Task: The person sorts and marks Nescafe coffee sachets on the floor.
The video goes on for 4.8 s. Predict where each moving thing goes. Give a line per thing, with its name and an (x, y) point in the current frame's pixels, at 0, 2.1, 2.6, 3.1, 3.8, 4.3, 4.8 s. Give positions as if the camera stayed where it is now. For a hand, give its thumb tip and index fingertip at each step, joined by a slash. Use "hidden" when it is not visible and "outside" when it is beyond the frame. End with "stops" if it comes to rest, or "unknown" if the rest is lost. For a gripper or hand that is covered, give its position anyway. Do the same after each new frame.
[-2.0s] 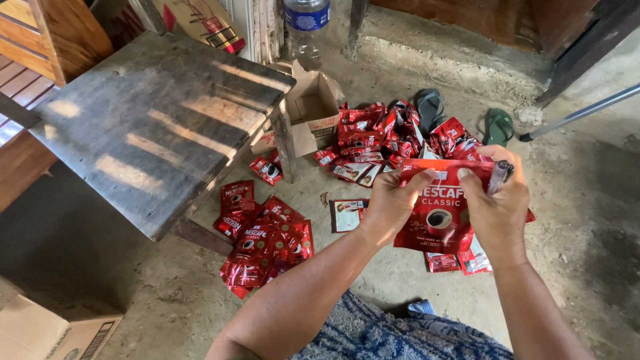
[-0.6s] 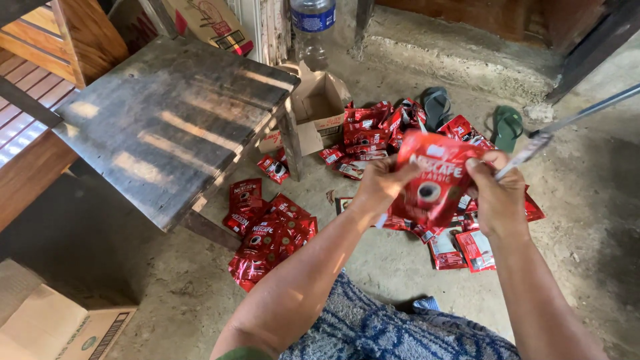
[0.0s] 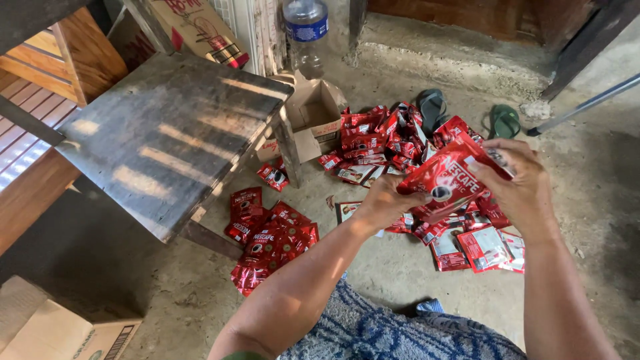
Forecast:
red Nescafe Classic pouch: (448, 182) (310, 224) (316, 248) (320, 238) (235, 303) stops
clear ballpoint pen: (499, 160) (313, 190) (314, 214) (310, 213) (389, 187) (450, 167) (462, 146)
white label sticker roll: hidden hidden hidden hidden (386, 151) (391, 158) (414, 159)
left hand: (429, 199)/(427, 190) (298, 148)/(295, 143) (298, 203)/(291, 192) unknown
right hand: (474, 167)/(481, 149) (311, 213)/(314, 215) (314, 233)/(321, 233) (311, 225)/(313, 219) (369, 243)/(366, 233) (443, 180)/(441, 185) (435, 162)/(427, 162)

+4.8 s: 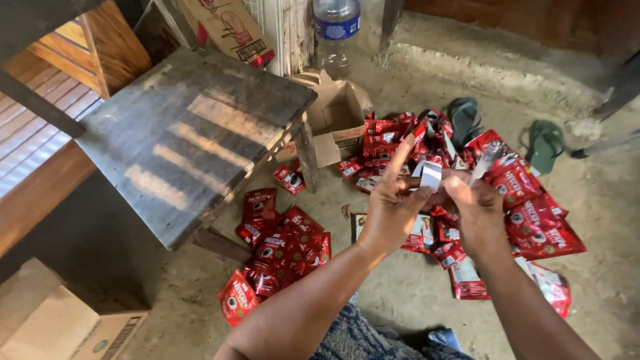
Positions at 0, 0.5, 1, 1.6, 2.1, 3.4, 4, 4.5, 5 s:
clear ballpoint pen: (483, 166) (501, 156) (500, 159) (533, 238) (538, 227) (519, 227) stops
white label sticker roll: (429, 176) (435, 183) (437, 187) (435, 180) stops
left hand: (429, 191)/(409, 141) (431, 205)/(421, 148) (438, 207)/(434, 187) (443, 195)/(443, 181) (438, 194)/(441, 182) stops
right hand: (452, 181)/(444, 179) (456, 175)/(450, 177) (455, 174)/(451, 180) (509, 197)/(477, 194) (484, 180)/(492, 198) (473, 185)/(485, 196) (475, 184)/(485, 198) stops

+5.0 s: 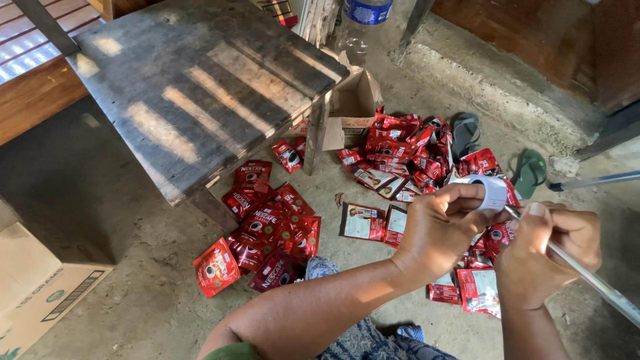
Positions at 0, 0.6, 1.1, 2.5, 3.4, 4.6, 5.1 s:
clear ballpoint pen: (572, 262) (577, 268) (575, 272) (501, 274) (474, 271) (460, 268) (478, 284)
white label sticker roll: (488, 192) (492, 192) (491, 191) (487, 199) (481, 199) (474, 199) (471, 190)
left hand: (492, 213)/(496, 196) (489, 216)/(496, 196) (490, 216)/(496, 196) (482, 213)/(493, 206) (483, 200)/(482, 214) (469, 201)/(473, 210) (468, 197)/(467, 211)
right hand: (533, 211)/(536, 226) (533, 209)/(538, 228) (534, 211)/(538, 223) (486, 223)/(511, 204) (480, 220)/(497, 207) (472, 223)/(483, 212) (479, 224)/(490, 208)

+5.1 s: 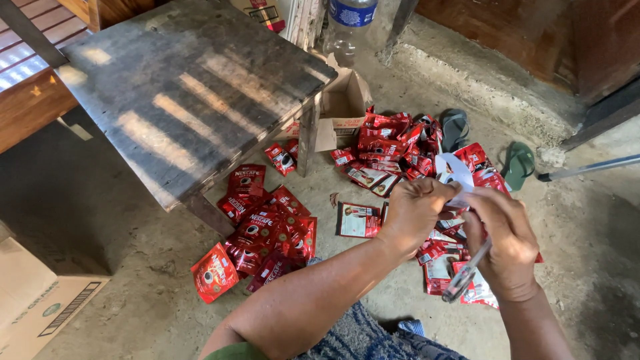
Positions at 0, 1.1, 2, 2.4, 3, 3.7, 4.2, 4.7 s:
red Nescafe Classic pouch: (472, 284) (472, 284) (472, 284) (472, 284) (472, 284) (472, 284) (482, 260) (521, 247)
clear ballpoint pen: (467, 270) (454, 261) (451, 247) (478, 256) (458, 252) (501, 278) (480, 291) (559, 246)
white label sticker roll: (456, 180) (457, 192) (456, 193) (456, 197) (449, 183) (426, 197) (419, 203) (429, 198)
left hand: (454, 187)/(454, 201) (453, 187)/(458, 201) (457, 192)/(458, 205) (454, 189)/(456, 205) (453, 186)/(453, 196) (428, 192)/(418, 184) (424, 194)/(426, 192) (454, 229)/(451, 203)
right hand: (466, 212)/(475, 196) (465, 208)/(465, 202) (465, 208)/(466, 203) (469, 209)/(467, 192) (461, 202)/(464, 196) (476, 278)/(475, 279) (466, 282)/(466, 283) (522, 261)/(521, 258)

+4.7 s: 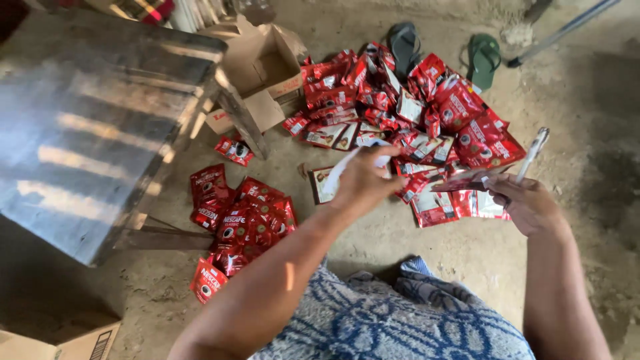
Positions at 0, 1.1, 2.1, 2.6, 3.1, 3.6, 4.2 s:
red Nescafe Classic pouch: (462, 182) (398, 236) (400, 293) (403, 282) (404, 304) (392, 306) (393, 296)
clear ballpoint pen: (531, 156) (507, 131) (483, 187) (451, 173) (442, 169) (435, 170) (431, 173)
white label sticker roll: (372, 154) (380, 224) (358, 160) hidden hidden hidden hidden
left hand: (403, 179)/(396, 152) (397, 193)/(401, 178) (382, 155)/(387, 147) (414, 189)/(420, 180) (422, 196)/(427, 180) (422, 192)/(425, 176) (419, 188)/(420, 177)
right hand: (497, 183)/(496, 180) (481, 164)/(469, 158) (459, 204)/(453, 198) (438, 195)/(435, 183) (444, 190)/(449, 177) (443, 189)/(444, 179) (438, 193)/(446, 185)

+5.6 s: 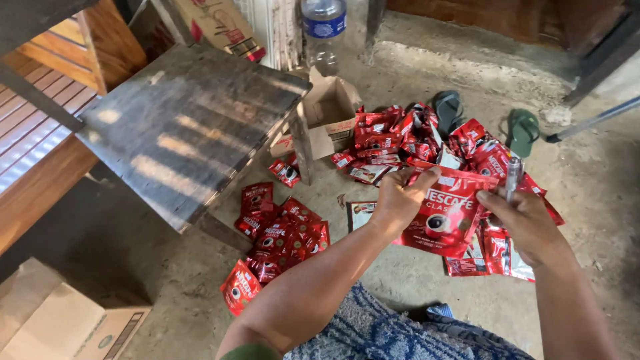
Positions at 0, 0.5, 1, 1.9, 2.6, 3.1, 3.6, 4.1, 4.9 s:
red Nescafe Classic pouch: (442, 210) (402, 223) (381, 230) hidden hidden hidden hidden hidden hidden
clear ballpoint pen: (512, 180) hidden hidden (472, 222) (449, 211) (431, 201) hidden hidden hidden
white label sticker roll: hidden hidden (429, 179) (390, 161) (377, 177) (380, 175) (372, 167) (373, 169) (369, 173)
red sachet with white back panel: hidden hidden hidden (417, 192) (417, 192) (417, 192) (417, 192) (410, 190) (418, 218)
left hand: (435, 173)/(439, 176) (385, 157)/(397, 159) (467, 196)/(470, 202) (386, 165)/(390, 152) (378, 175)/(379, 167) (381, 173)/(382, 165) (373, 167)/(374, 159) (374, 166)/(377, 160) (370, 172)/(372, 165)

